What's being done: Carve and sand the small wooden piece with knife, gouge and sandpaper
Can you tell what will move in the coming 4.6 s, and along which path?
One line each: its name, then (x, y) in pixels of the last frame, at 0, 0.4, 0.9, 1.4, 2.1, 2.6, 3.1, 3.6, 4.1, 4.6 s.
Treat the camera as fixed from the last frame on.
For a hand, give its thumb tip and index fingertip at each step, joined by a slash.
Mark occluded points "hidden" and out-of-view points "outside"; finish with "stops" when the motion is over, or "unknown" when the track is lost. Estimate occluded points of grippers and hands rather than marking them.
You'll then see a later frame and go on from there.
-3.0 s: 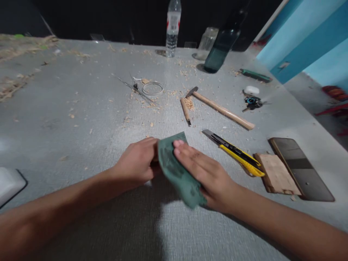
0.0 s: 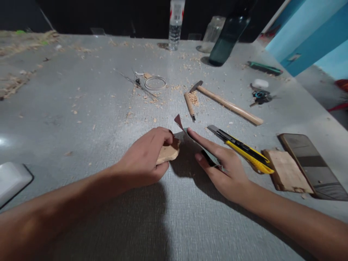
green-backed brown sandpaper sheet: (197, 145) (197, 143) (194, 170) (188, 158) (188, 147) (186, 152) (181, 157) (187, 148) (187, 159) (185, 162)
small carved wooden piece: (168, 152) (172, 156) hidden hidden (174, 147) (171, 150) (172, 149) (174, 149) hidden hidden
left hand: (161, 158)/(170, 147) (165, 158)/(173, 153) (169, 155)/(172, 155) (170, 156)/(174, 155) (169, 152)/(176, 151) (169, 155)/(179, 153) unknown
right hand: (198, 156)/(189, 130) (198, 156)/(190, 130) (194, 182)/(188, 149) (192, 176)/(189, 142) (189, 165)/(185, 130) (189, 169)/(189, 133) (190, 174)/(189, 136) (190, 166)/(188, 131) (189, 171)/(189, 137) (190, 174)/(192, 137)

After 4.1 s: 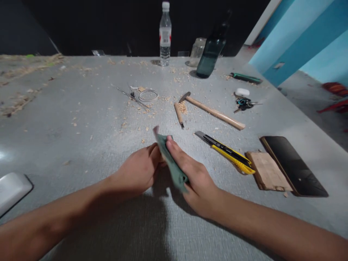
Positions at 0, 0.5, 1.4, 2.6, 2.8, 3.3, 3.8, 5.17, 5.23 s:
green-backed brown sandpaper sheet: (171, 162) (169, 164) (174, 160) (171, 158) (174, 153) (170, 161) (174, 167) (167, 174) (170, 169)
left hand: (161, 163)/(170, 157) (162, 161)/(168, 156) (158, 161)/(163, 157) (162, 159)/(166, 156) (159, 157)/(159, 157) (161, 161)/(165, 155) (162, 161)/(166, 158) stops
right hand: (176, 174)/(170, 142) (177, 176)/(172, 142) (178, 173)/(173, 140) (176, 175)/(171, 141) (177, 169)/(170, 136) (176, 175)/(168, 140) (176, 177)/(171, 144) (174, 182)/(167, 149) (174, 183)/(167, 149)

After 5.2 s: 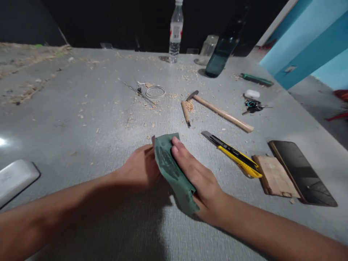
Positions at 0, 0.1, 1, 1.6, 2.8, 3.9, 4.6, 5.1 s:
green-backed brown sandpaper sheet: (174, 171) (177, 167) (180, 154) (192, 143) (181, 155) (182, 157) (180, 159) (180, 160)
small carved wooden piece: hidden hidden (169, 153) (165, 142) (165, 148) (160, 139) (163, 151) (166, 156)
left hand: (165, 162)/(171, 156) (166, 161)/(172, 156) (164, 158)/(165, 157) (169, 148)/(169, 143) (168, 148)/(165, 152) (162, 143)/(162, 143) (168, 158)/(167, 157) (170, 161)/(167, 160)
right hand: (180, 180)/(177, 146) (179, 181)/(177, 146) (182, 170)/(177, 138) (184, 158)/(184, 132) (181, 171)/(180, 137) (180, 172)/(177, 140) (181, 173)/(179, 140) (180, 175)/(178, 141)

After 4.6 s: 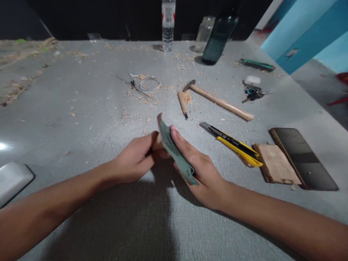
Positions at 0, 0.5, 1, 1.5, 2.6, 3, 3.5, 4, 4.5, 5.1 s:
green-backed brown sandpaper sheet: (176, 152) (176, 153) (178, 152) (181, 144) (174, 145) (178, 147) (184, 149) (187, 150) (185, 151) (182, 150)
small carved wooden piece: (159, 145) (162, 150) (162, 147) (161, 144) (157, 138) (165, 141) (164, 140) (164, 141) (162, 141) (185, 134)
left hand: (165, 152)/(163, 151) (167, 154)/(164, 154) (165, 149)/(158, 152) (162, 144)/(155, 148) (159, 142)/(156, 144) (165, 147)/(158, 150) (162, 147)/(154, 152) (163, 147)/(155, 152) (165, 147)/(160, 148) (161, 151)/(165, 134)
right hand: (178, 167)/(174, 132) (177, 169)/(173, 133) (177, 166)/(173, 131) (173, 161)/(168, 128) (179, 155)/(170, 132) (192, 142)/(181, 136) (215, 152)/(202, 158) (222, 154)/(210, 159) (184, 144)/(180, 138) (186, 134)/(186, 134)

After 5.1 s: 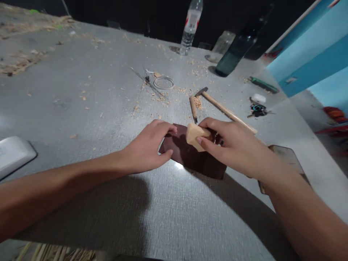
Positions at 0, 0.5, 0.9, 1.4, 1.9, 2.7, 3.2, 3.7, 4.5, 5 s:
green-backed brown sandpaper sheet: (191, 152) (189, 150) (188, 149) (185, 146) (186, 146) (186, 146) (184, 145) stops
small carved wooden piece: (197, 137) (191, 140) (189, 150) (188, 139) (184, 152) (190, 135) (186, 136) (185, 143) (190, 134) (192, 136)
left hand: (170, 150)/(177, 134) (174, 150)/(176, 141) (173, 150)/(175, 140) (173, 151)/(173, 139) (171, 149)/(172, 140) (172, 150)/(172, 138) stops
right hand: (199, 137)/(198, 137) (189, 142)/(189, 136) (185, 150)/(182, 141) (188, 141)/(186, 136) (183, 146)/(180, 140) (187, 140)/(184, 133) (184, 139)/(183, 133) (181, 142)/(179, 135) (190, 137)/(189, 129) (191, 139)/(190, 133)

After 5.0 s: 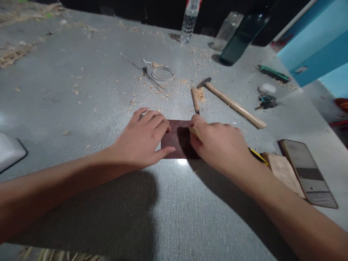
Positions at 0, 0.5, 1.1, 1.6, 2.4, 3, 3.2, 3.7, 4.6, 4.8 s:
small carved wooden piece: (194, 132) (184, 143) (189, 139) (185, 148) (191, 134) (187, 137) (193, 130) (183, 145) (189, 139) (192, 139)
right hand: (193, 135)/(192, 129) (182, 141)/(179, 133) (186, 137)/(184, 133) (183, 141)/(179, 136) (188, 137)/(185, 133) (185, 138)/(181, 132) (188, 135)/(185, 129) (183, 140)/(179, 134) (190, 137)/(186, 132) (190, 139)/(185, 134)

